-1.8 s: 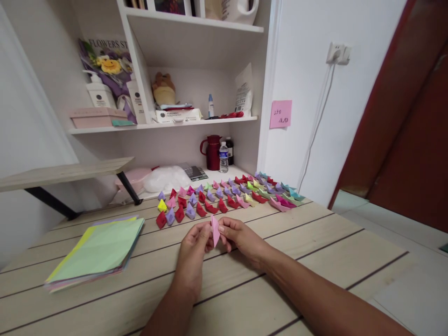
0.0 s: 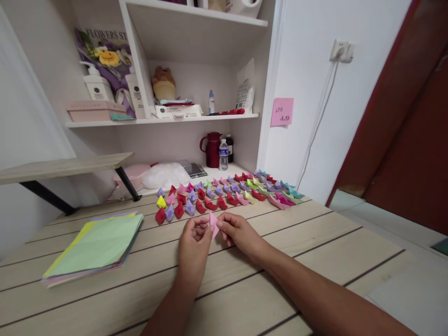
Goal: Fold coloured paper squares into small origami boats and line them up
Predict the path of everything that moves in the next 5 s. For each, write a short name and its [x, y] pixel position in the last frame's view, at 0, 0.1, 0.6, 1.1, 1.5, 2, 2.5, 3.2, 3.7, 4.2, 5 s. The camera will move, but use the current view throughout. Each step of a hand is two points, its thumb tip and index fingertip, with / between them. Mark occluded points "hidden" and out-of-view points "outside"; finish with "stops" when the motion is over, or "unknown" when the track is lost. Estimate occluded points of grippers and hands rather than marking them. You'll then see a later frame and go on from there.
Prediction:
pink origami paper boat: [214, 225] [214, 224] [218, 219] [213, 219] [217, 218] [224, 219] [227, 221] [221, 225] [216, 226] [217, 227] [212, 221]
left hand: [214, 226]/[208, 222] [215, 226]/[210, 223] [222, 235]/[219, 220] [213, 233]/[219, 240] [215, 232]/[222, 229] [220, 226]/[205, 210] [225, 233]/[217, 216] [225, 231]/[228, 228] [221, 227]/[225, 224] [221, 231]/[227, 230] [216, 222]/[219, 228]
right hand: [214, 221]/[218, 230] [214, 221]/[218, 229] [219, 215]/[225, 228] [217, 214]/[212, 232] [216, 218]/[211, 220] [221, 222]/[215, 212] [225, 222]/[228, 221] [227, 230]/[213, 224] [222, 231]/[220, 221] [224, 222]/[216, 225] [219, 220]/[215, 210]

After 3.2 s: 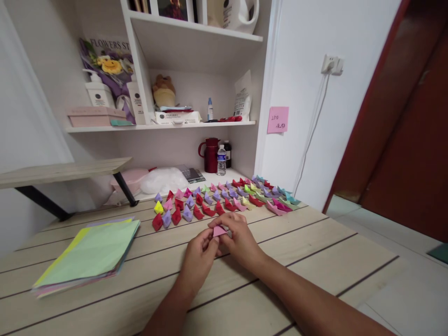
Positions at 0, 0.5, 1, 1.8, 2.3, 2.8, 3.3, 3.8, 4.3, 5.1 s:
pink origami paper boat: [218, 231] [214, 232] [214, 234] [210, 227] [209, 227] [208, 226] [207, 231] [215, 230] [212, 229] [209, 230]
left hand: [222, 238]/[225, 235] [218, 233]/[223, 230] [219, 238]/[225, 237] [214, 228]/[217, 235] [212, 227]/[214, 236] [211, 227]/[212, 236] [211, 229]/[211, 229] [213, 228]/[209, 225] [211, 228]/[209, 231] [207, 226]/[209, 234]
right hand: [224, 237]/[211, 230] [220, 237]/[218, 228] [221, 228]/[214, 231] [217, 227]/[213, 216] [221, 216]/[217, 238] [209, 236]/[213, 246] [207, 239]/[212, 249] [208, 236]/[211, 247] [207, 235]/[215, 255] [208, 240]/[213, 248]

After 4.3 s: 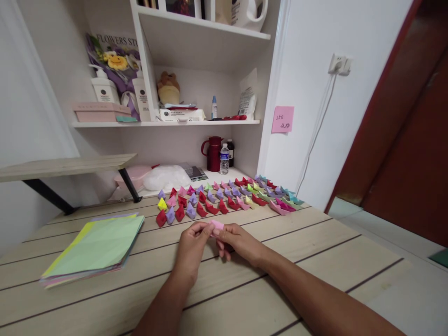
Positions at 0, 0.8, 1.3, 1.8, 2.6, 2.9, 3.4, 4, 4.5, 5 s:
pink origami paper boat: [217, 226] [214, 227] [213, 229] [214, 228] [214, 234] [214, 232] [221, 216] [220, 218] [224, 213] [222, 215]
left hand: [216, 225]/[214, 227] [212, 223]/[214, 231] [213, 224]/[215, 232] [214, 223]/[214, 230] [221, 228]/[220, 234] [222, 227]/[217, 228] [217, 223]/[215, 225] stops
right hand: [213, 231]/[220, 251] [213, 236]/[218, 245] [214, 235]/[220, 248] [215, 235]/[221, 248] [217, 233]/[216, 231] [216, 229]/[221, 229] [224, 216]/[228, 220] stops

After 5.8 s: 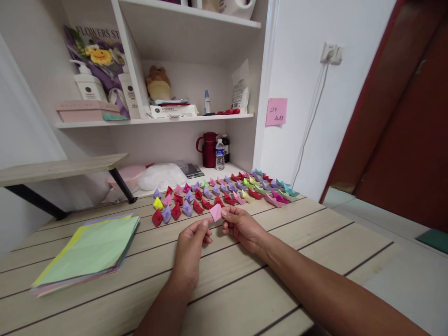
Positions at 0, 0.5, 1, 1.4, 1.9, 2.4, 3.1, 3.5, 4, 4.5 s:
pink origami paper boat: [216, 213] [209, 223] [207, 225] [207, 219] [209, 219] [211, 220] [210, 221] stops
left hand: [210, 221]/[213, 222] [207, 217]/[205, 236] [206, 220]/[205, 231] [206, 218]/[209, 217] [210, 220]/[213, 215] [210, 220]/[212, 217] [211, 222]/[212, 220] [211, 222]/[214, 221] stops
right hand: [219, 212]/[223, 216] [215, 219]/[218, 222] [213, 220]/[216, 223] [209, 227]/[209, 206] [213, 227]/[209, 213] [218, 228]/[211, 217] [216, 224]/[212, 217] [217, 224]/[212, 219] [216, 228]/[210, 213] [214, 230]/[210, 212]

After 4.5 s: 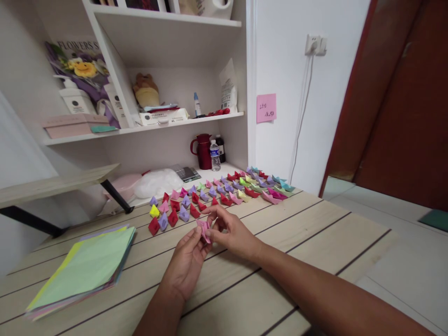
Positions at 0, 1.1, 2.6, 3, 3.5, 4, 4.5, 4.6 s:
left hand: [205, 227]/[209, 226] [205, 228]/[208, 223] [209, 230]/[215, 229] [216, 235]/[218, 224] [213, 235]/[214, 232] [203, 230]/[207, 228] stops
right hand: [208, 235]/[203, 218] [205, 240]/[200, 216] [216, 229]/[203, 229] [218, 231]/[205, 232] [213, 233]/[204, 231] [210, 232]/[201, 228] [207, 234]/[201, 231] [206, 234]/[201, 231]

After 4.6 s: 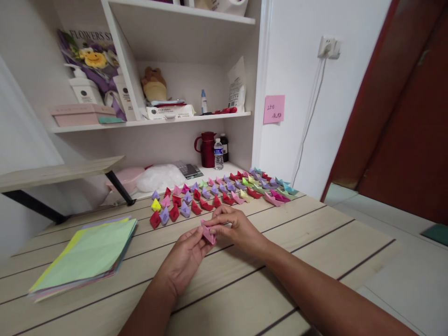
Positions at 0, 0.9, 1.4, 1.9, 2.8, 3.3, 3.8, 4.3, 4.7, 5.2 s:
pink origami paper boat: [208, 233] [215, 226] [212, 227] [209, 229] [211, 229] [216, 236] [216, 241] [214, 239] [210, 235] [211, 236]
left hand: [207, 227]/[211, 227] [210, 230]/[217, 228] [210, 229]/[213, 227] [209, 228]/[210, 227] [208, 226]/[213, 228] [216, 232]/[210, 222] [216, 237]/[213, 240] [211, 230]/[208, 234] [218, 237]/[214, 231] [213, 230]/[210, 240]
right hand: [208, 230]/[204, 226] [211, 232]/[208, 229] [208, 233]/[206, 226] [208, 230]/[207, 226] [213, 223]/[217, 229] [218, 227]/[219, 232] [216, 232]/[216, 236] [217, 230]/[217, 234] [216, 230]/[215, 234] [210, 241]/[212, 238]

